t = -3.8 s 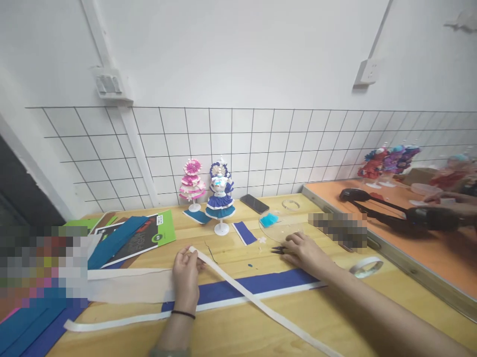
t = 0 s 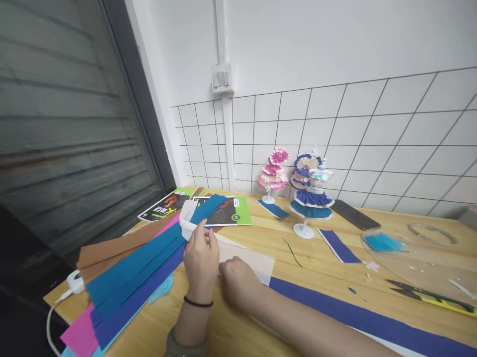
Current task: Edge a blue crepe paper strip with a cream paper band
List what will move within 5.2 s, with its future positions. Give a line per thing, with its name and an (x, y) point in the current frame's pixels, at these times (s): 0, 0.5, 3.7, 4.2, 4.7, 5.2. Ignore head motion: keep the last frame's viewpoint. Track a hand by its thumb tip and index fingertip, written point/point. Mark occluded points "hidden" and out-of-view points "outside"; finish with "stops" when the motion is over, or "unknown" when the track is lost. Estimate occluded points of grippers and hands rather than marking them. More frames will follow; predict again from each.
long blue crepe paper strip: (358, 316) (358, 316) (381, 319) (382, 320) (384, 323) (380, 321)
white tape backing strip: (380, 341) (302, 298) hidden hidden outside outside
left hand: (210, 232)/(207, 220) (227, 235)/(226, 229) (260, 257)/(256, 254) (261, 257)/(257, 254) (260, 257)/(258, 255) (257, 260)/(261, 259)
right hand: (218, 278)/(222, 276) (277, 285)/(272, 298) unknown

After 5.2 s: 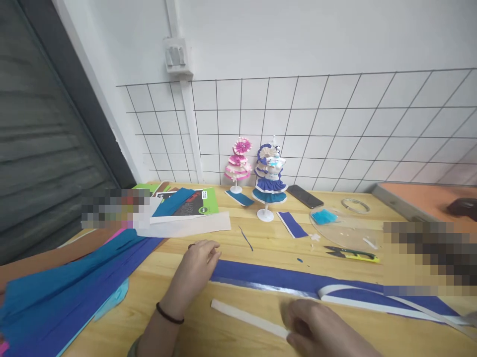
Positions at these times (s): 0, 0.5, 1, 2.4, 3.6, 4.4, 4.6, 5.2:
narrow cream paper band: (272, 328) (270, 330) (269, 317) (251, 311) (253, 293) (238, 294) (236, 293) (238, 290)
left hand: (217, 251)/(222, 249) (244, 279)/(245, 281) (259, 329)/(261, 309) (250, 299)/(256, 289) (232, 276)/(223, 289) (212, 279)/(201, 291) (207, 279)/(197, 292) (208, 276)/(201, 283)
right hand: (306, 338)/(303, 344) (302, 341)/(297, 344) (298, 330)/(294, 339) (261, 312)/(253, 313) (266, 295)/(274, 316) (252, 294)/(253, 302) (253, 291)/(253, 301) (257, 288)/(248, 297)

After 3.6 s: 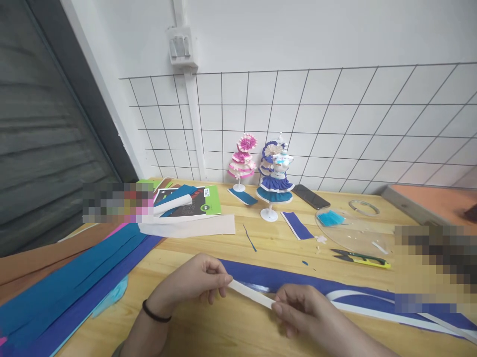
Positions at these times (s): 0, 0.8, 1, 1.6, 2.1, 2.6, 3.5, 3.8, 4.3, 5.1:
narrow cream paper band: (257, 297) (240, 295) (238, 294) (240, 290) (241, 284) (239, 283) (241, 283) (241, 284) (241, 284) (254, 286)
left hand: (235, 278)/(226, 291) (214, 280)/(202, 292) (209, 280)/(198, 292) (209, 276)/(202, 284) (207, 275)/(201, 280) (206, 272)/(199, 276) (207, 273)/(200, 277) (208, 272)/(199, 275) (209, 272)/(212, 268) (240, 279)/(240, 281)
right hand: (270, 300)/(279, 322) (255, 298)/(257, 306) (257, 294)/(256, 304) (261, 291)/(251, 301) (261, 284)/(252, 290) (262, 287)/(250, 292) (263, 286)/(251, 292) (262, 284)/(251, 291) (263, 285)/(251, 292) (268, 285)/(256, 277)

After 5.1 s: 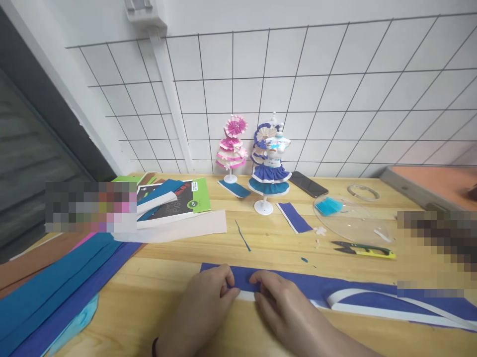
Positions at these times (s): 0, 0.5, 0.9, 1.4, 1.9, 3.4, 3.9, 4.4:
narrow cream paper band: (247, 297) (249, 295) (251, 296) (259, 298) (276, 300) (295, 298) (298, 298) (306, 299)
left hand: (232, 290)/(232, 292) (238, 287)/(235, 291) (243, 287)/(238, 287) stops
right hand: (265, 295)/(250, 285) (265, 295)/(250, 284) (263, 294)/(250, 284) (262, 284)/(258, 282) (295, 294)/(294, 302) (322, 296)/(329, 315) (323, 295)/(332, 313) (331, 296)/(340, 315)

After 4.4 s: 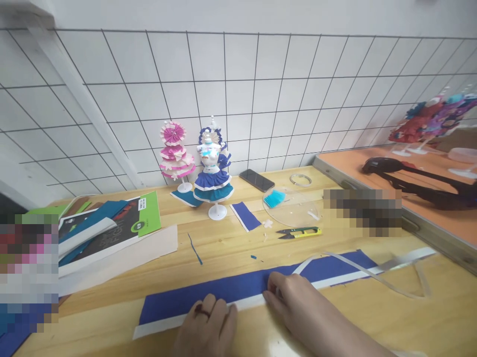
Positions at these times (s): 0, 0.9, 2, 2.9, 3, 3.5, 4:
narrow cream paper band: (252, 301) (269, 298) (286, 295) (286, 296) (287, 296) (291, 296) (294, 290)
roll of double-sided tape: (414, 257) (414, 257) (414, 257) (414, 257) (407, 251) (371, 243) (371, 243)
white tape backing strip: (358, 266) (357, 269) (421, 295) (374, 304) (369, 305) outside outside
left hand: (244, 340)/(240, 305) outside/(268, 301) (253, 305)/(265, 288) (264, 287)/(271, 299) (263, 287)/(270, 300) (276, 287)/(277, 300) (267, 285)/(271, 293)
right hand: (272, 291)/(279, 307) (282, 276)/(286, 287) (330, 279)/(339, 301) unknown

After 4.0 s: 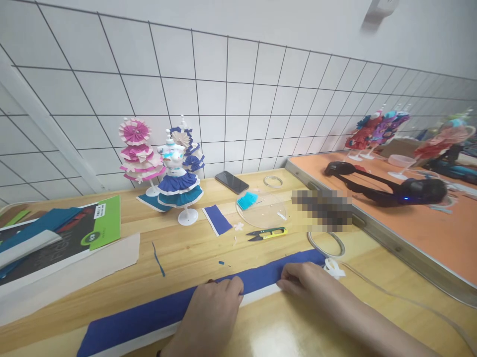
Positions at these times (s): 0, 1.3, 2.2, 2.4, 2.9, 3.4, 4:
narrow cream paper band: (257, 295) (273, 288) (288, 284) stops
left hand: (232, 292)/(236, 301) (253, 312)/(260, 290) (272, 302)/(282, 280) (274, 299)/(277, 276) (275, 298)/(277, 275) (275, 298)/(280, 275) (275, 298)/(280, 278)
right hand: (285, 280)/(290, 294) (297, 275)/(294, 281) (314, 280)/(314, 284) (312, 280)/(307, 275) (319, 285)/(317, 289) (324, 270)/(326, 287) (355, 271)/(372, 288)

